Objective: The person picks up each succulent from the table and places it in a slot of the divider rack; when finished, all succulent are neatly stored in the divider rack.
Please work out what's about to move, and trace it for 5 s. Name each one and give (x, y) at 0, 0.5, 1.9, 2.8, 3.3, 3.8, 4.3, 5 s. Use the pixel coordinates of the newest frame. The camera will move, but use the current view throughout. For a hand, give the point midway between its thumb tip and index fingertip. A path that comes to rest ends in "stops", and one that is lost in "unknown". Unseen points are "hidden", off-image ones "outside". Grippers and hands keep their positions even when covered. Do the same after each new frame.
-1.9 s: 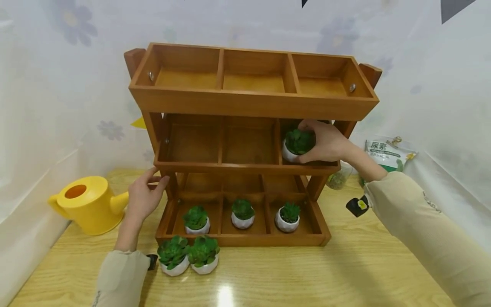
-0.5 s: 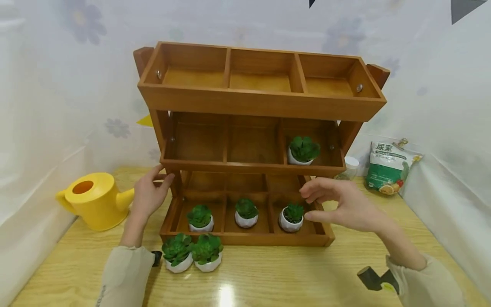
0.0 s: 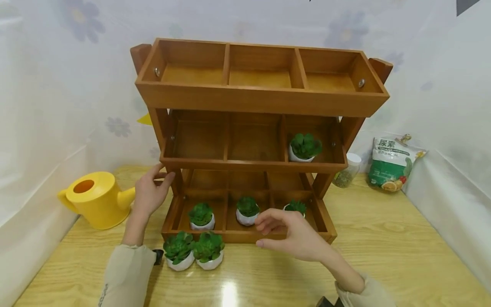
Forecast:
green succulent in white pot: (209, 251) (209, 251) (209, 252) (216, 255) (218, 254) (222, 253) (227, 229) (242, 182)
right hand: (259, 236) (229, 260) (214, 253) (218, 256) (220, 257) (223, 255) (228, 230) (245, 185)

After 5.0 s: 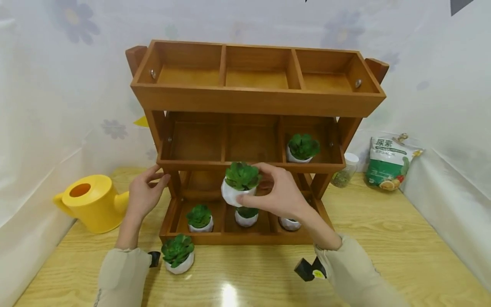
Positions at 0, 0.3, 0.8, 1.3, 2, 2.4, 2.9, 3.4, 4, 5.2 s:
green succulent in white pot: (240, 183) (246, 166) (242, 138) (240, 134) (245, 144) stops
right hand: (243, 186) (248, 169) (245, 138) (244, 136) (248, 145) (260, 144) (262, 153) (235, 232) (200, 258) (182, 259)

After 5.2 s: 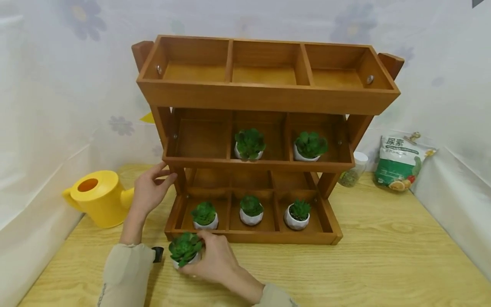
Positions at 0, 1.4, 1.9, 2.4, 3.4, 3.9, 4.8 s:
green succulent in white pot: (186, 252) (210, 252) (211, 226) (218, 188) (194, 141) (189, 132) (187, 138)
right hand: (187, 255) (209, 254) (213, 229) (219, 192) (197, 144) (190, 132) (192, 138)

